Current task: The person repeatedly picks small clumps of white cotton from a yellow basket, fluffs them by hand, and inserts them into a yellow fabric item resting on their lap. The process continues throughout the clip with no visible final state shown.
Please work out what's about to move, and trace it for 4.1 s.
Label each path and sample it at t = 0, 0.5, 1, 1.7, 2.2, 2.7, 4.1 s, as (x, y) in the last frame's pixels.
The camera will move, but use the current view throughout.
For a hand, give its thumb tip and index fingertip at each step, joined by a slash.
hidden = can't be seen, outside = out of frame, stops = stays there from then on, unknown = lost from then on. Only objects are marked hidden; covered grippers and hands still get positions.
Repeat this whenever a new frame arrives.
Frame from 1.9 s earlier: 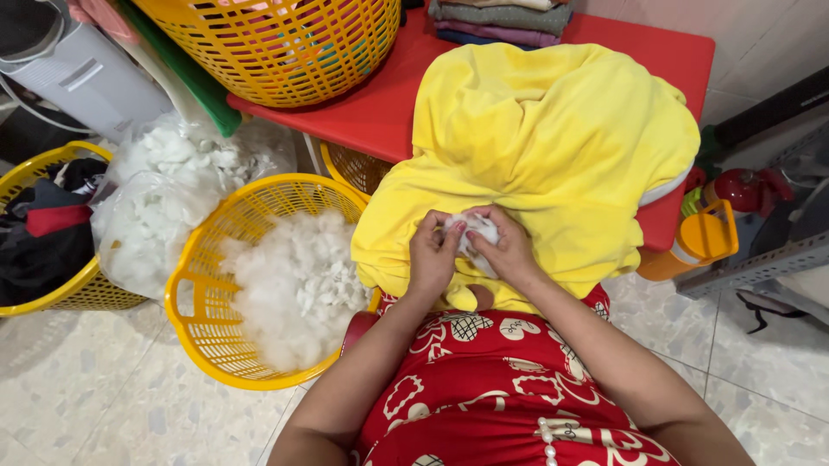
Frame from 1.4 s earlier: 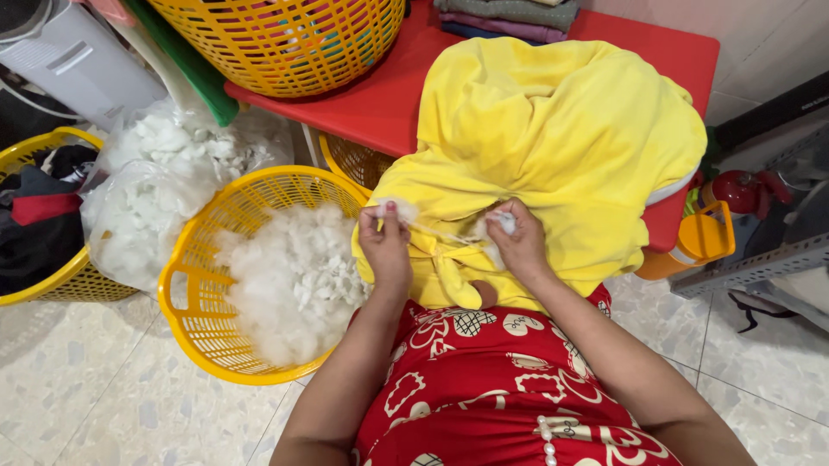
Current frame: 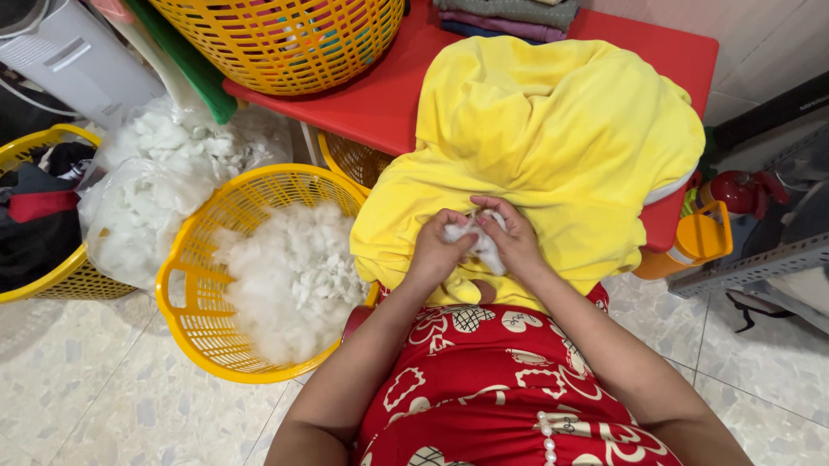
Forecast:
white cotton clump: (477, 237) (497, 242) (488, 237) (497, 243) (495, 240) (473, 222) (474, 224)
left hand: (474, 237)/(465, 225) (378, 195)/(383, 187) (489, 257)/(475, 253) (319, 222)/(319, 221) (394, 229)/(393, 215) (468, 243)/(456, 214) (448, 224)/(452, 220)
right hand: (481, 220)/(474, 200) (496, 211)/(483, 198) (498, 199)/(488, 190) (504, 206)/(495, 199) (500, 204)/(492, 198) (486, 217)/(477, 193) (481, 225)/(480, 219)

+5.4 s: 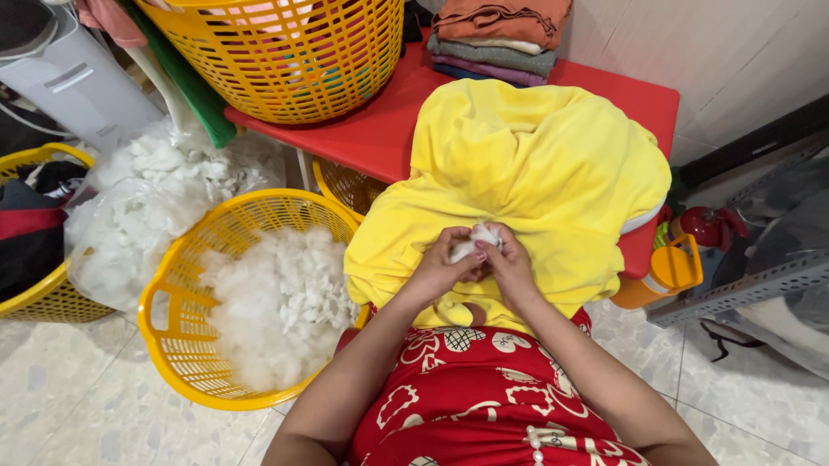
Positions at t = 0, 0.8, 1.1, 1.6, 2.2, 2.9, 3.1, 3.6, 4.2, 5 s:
yellow plush fabric cover: (514, 197) (514, 197) (514, 197) (514, 197) (514, 197) (514, 197) (514, 197) (509, 204) (497, 207) (514, 198)
white cotton clump: (474, 242) (477, 242) (466, 242) (439, 235) (464, 254) (464, 243) (462, 249) (463, 255) hidden hidden
left hand: (479, 257)/(470, 234) (410, 230)/(416, 224) (472, 252)/(469, 246) (422, 233)/(423, 228) (462, 260)/(460, 257) (460, 243)/(459, 237) (457, 246)/(463, 241) (402, 243)/(409, 242) (290, 273)/(296, 273) (456, 275)/(442, 233)
right hand: (483, 244)/(481, 228) (490, 239)/(482, 231) (483, 244)/(479, 233) (479, 246)/(479, 241) (470, 252)/(465, 245) (474, 250)/(473, 225) (466, 259)/(460, 232) (468, 258)/(465, 242) (433, 276)/(432, 256) (459, 266)/(454, 248)

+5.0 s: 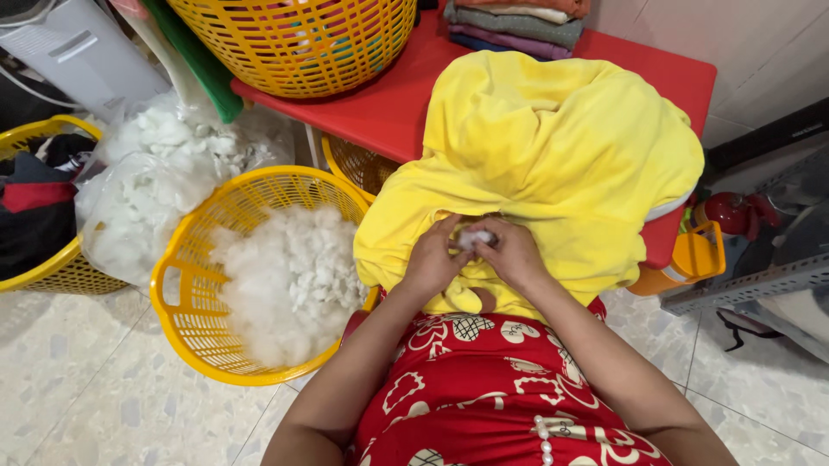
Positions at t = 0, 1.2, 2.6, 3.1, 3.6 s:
small white cotton tuft: hidden hidden hidden (434, 206) (456, 227)
left hand: (470, 257)/(457, 213) (346, 211)/(344, 202) (456, 245)/(440, 204) (438, 216)/(426, 194) (453, 245)/(447, 198)
right hand: (473, 248)/(469, 229) (477, 258)/(478, 231) (462, 226)/(467, 220) (455, 233)/(459, 211) (459, 247)/(460, 219)

